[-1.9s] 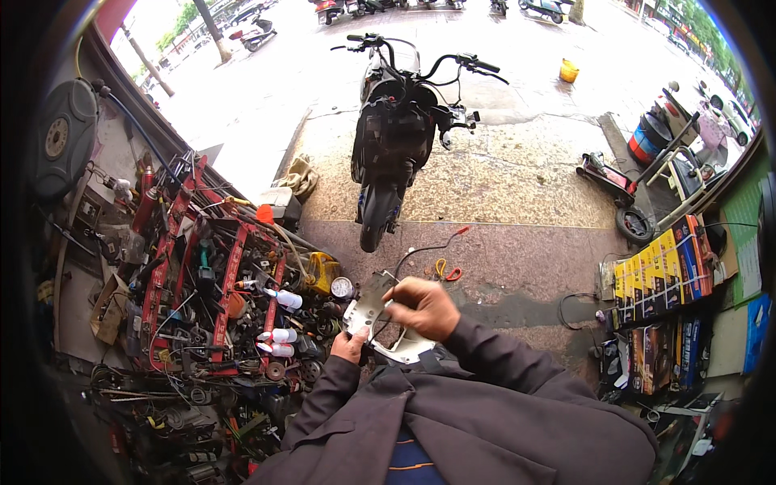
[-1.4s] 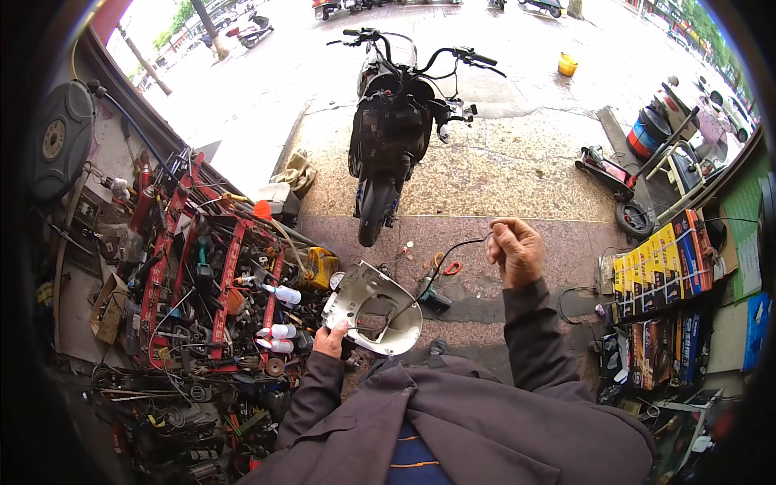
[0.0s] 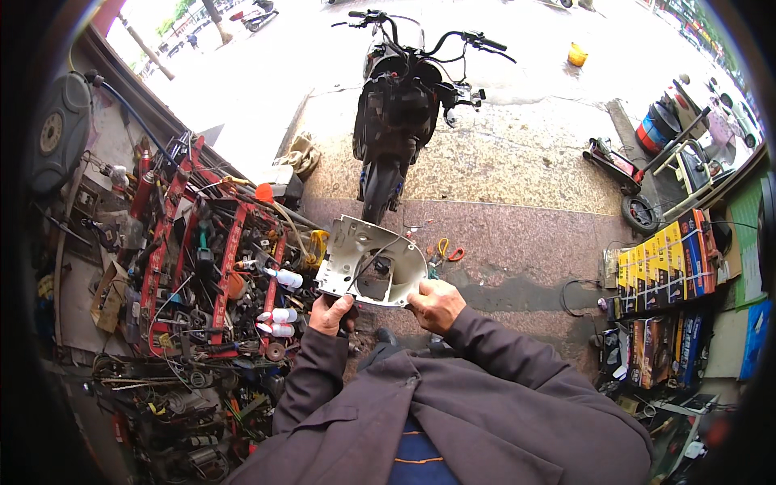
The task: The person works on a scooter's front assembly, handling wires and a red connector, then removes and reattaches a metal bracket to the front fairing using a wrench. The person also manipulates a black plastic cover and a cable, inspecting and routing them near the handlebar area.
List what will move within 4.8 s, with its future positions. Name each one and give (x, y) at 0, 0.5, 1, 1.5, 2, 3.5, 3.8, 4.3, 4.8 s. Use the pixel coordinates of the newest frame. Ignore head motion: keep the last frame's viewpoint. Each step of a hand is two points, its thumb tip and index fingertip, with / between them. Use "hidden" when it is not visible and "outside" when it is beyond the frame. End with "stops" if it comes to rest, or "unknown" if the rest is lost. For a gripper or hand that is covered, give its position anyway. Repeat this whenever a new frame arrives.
black headlight housing with cream interior: (373, 264) (377, 250) (394, 245) (429, 241) (459, 240) (451, 299) (449, 307) (435, 329) (434, 332)
black cable with red connector: (370, 261) (372, 265) (353, 272) (353, 269) (281, 317) (376, 289) (374, 290) (421, 290) (421, 299)
left hand: (348, 296)/(349, 300) (355, 301)/(354, 295) (340, 294)/(343, 292) (281, 299)/(284, 301) (257, 288)/(265, 289) (418, 310)/(416, 309) (420, 308)/(415, 313) (418, 309)/(418, 308) (421, 313)/(418, 314)
right hand: (417, 306)/(418, 301) (418, 297)/(419, 294) (432, 279)/(430, 269) (459, 266)/(460, 262) (481, 264)/(480, 267) (464, 346)/(459, 339) (464, 346)/(458, 341) (470, 337)/(465, 350) (450, 336)/(451, 337)

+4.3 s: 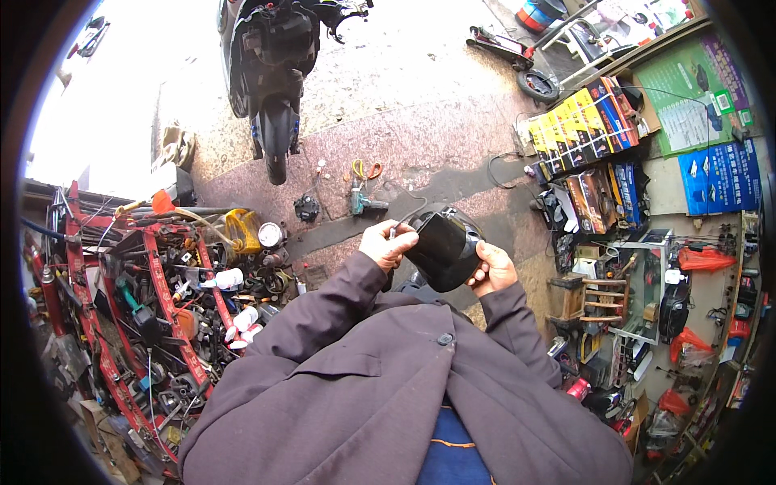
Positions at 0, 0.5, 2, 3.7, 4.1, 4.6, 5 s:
black headlight housing with cream interior: (441, 249) (440, 253) (456, 235) (558, 300) (579, 279) (577, 271) (575, 265)
black cable with red connector: (406, 216) (406, 225) (444, 219) (597, 221) (621, 231) (638, 244) (645, 230)
left hand: (414, 237)/(410, 235) (415, 239)/(411, 242) (449, 229)/(445, 230) (603, 208)/(599, 215) (625, 223)/(620, 228) (640, 247)/(637, 250) (637, 245)/(631, 246)
right hand: (481, 241)/(481, 256) (465, 248)/(463, 249) (499, 248)/(494, 251) (571, 306)/(569, 310) (590, 286)/(588, 289) (642, 222)/(636, 226) (655, 216)/(650, 218)

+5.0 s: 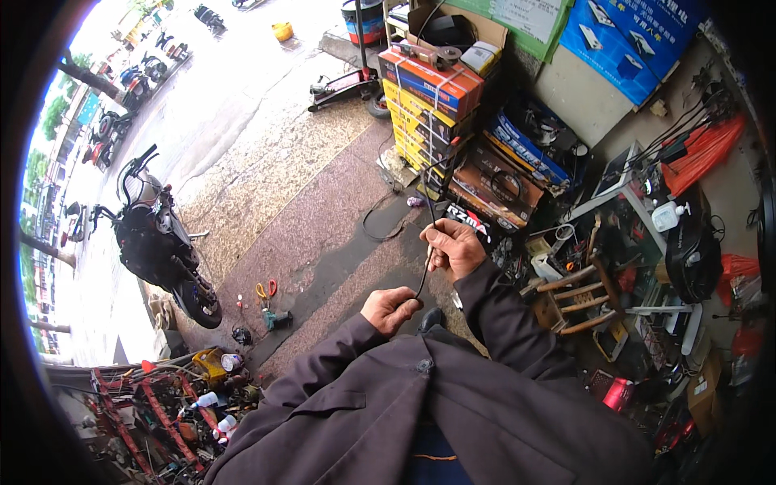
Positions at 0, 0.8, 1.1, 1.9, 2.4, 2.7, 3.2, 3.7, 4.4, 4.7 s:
black cable with red connector: (427, 267) (299, 185) (244, 173) (218, 205) (200, 208) (199, 201) (198, 191) (212, 213) (214, 197) (217, 207)
left hand: (416, 304)/(416, 304) (299, 246)/(313, 251) (250, 226)/(262, 234) (235, 256)/(240, 266) (208, 222)/(216, 234) (211, 225)/(219, 238) (215, 251)/(225, 262) (216, 235)/(225, 222) (215, 202)/(227, 200) (221, 215)/(232, 216)
right hand: (429, 229)/(425, 239) (279, 97)/(290, 115) (197, 71)/(241, 82) (177, 106)/(203, 131) (176, 163)/(203, 187) (173, 150)/(199, 168) (178, 83)/(204, 106) (174, 168)/(194, 177) (209, 179)/(222, 192) (208, 189)/(222, 201)

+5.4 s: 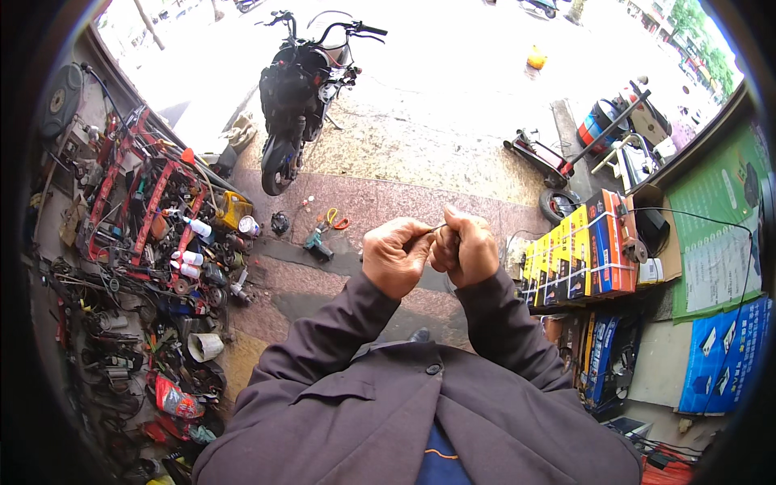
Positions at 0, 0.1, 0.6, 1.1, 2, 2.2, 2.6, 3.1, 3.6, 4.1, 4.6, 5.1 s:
black cable with red connector: (438, 228) (431, 226) (404, 211) (367, 191) (291, 172) (287, 163) (308, 119) (326, 89) (291, 99) (275, 156) (292, 129) (340, 103)
left hand: (430, 238)/(431, 235) (421, 234)/(422, 229) (396, 214)/(392, 215) (361, 198)/(361, 206) (289, 177)/(290, 181) (280, 179)/(284, 185) (271, 176)/(272, 184) (273, 157)/(278, 166) (257, 135)/(264, 137) (260, 140)/(265, 139) (297, 130)/(300, 130) (315, 114)/(309, 115)
right hand: (450, 212)/(456, 243) (444, 210)/(449, 241) (420, 198)/(420, 225) (379, 172)/(381, 202) (299, 149)/(303, 175) (295, 135)/(299, 158) (356, 58)/(360, 76) (386, 27)/(389, 44) (370, 69)/(367, 80) (302, 172)/(302, 167) (295, 151)/(299, 156) (344, 114)/(347, 121)

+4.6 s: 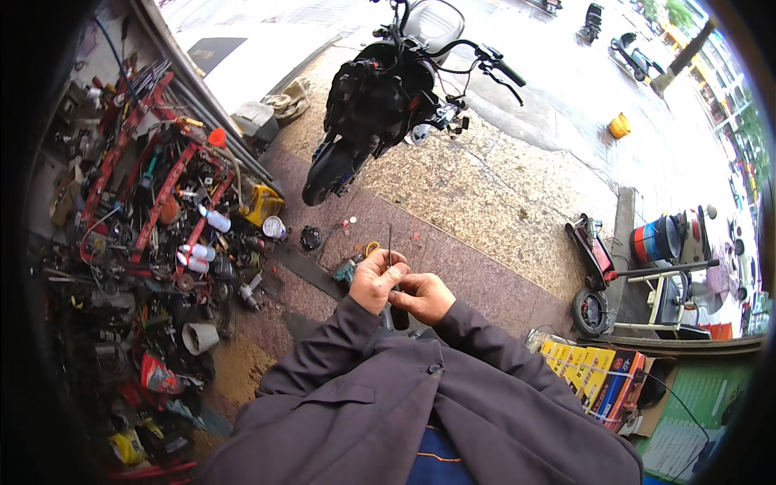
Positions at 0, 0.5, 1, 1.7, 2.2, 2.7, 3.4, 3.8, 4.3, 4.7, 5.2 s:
black cable with red connector: (390, 252) (457, 201) (526, 185) (525, 164) (530, 185) (512, 169) (516, 159) (576, 120) (539, 98) (489, 161) (521, 170)
black headlight housing with grey interior: (424, 130) (424, 130) (424, 130) (449, 140) (447, 131) (452, 130) (483, 132) (488, 136) (487, 161) (464, 218) (493, 206)
left hand: (401, 265)/(403, 261) (416, 197)/(405, 191) (426, 141)/(413, 117) (442, 116)/(433, 118) (436, 109)/(433, 108) (439, 114)/(438, 113) (463, 110)/(466, 104) (468, 107)/(470, 99) (485, 123)/(486, 83) (458, 175)/(469, 152) (494, 179)/(512, 166)
right hand: (390, 296)/(392, 296) (460, 230)/(460, 239) (524, 205)/(526, 213) (521, 189)/(522, 197) (523, 200)/(522, 208) (510, 190)/(510, 198) (515, 176)/(514, 184) (564, 136)/(562, 142) (551, 128)/(556, 139) (525, 180)/(526, 193) (525, 141)/(506, 160)

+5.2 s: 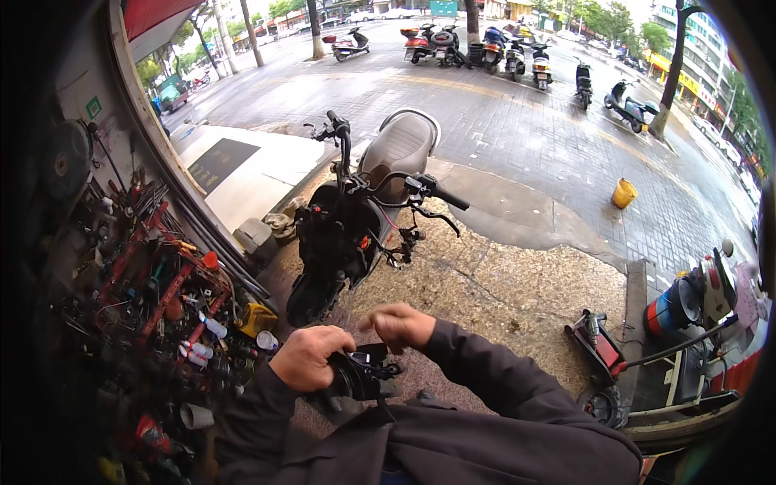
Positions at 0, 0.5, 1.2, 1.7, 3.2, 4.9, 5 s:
black cable with red connector: (376, 346) (351, 319) (358, 306) (331, 382) (294, 347) (301, 351) (301, 351)
black headlight housing with grey interior: (361, 373) (371, 391) (304, 381) (266, 376) (313, 395) (316, 371) (315, 371)
left hand: (332, 360)/(350, 348) (342, 380)/(361, 370) (277, 368)/(276, 356) (247, 364)/(244, 357) (286, 361)/(292, 348) (281, 357)/(290, 336) (281, 358)/(290, 337)
right hand: (374, 318)/(367, 333) (347, 269)/(344, 282) (363, 302)/(362, 312) (349, 384)/(357, 385) (296, 354)/(307, 347) (303, 368)/(312, 367) (302, 365)/(311, 367)

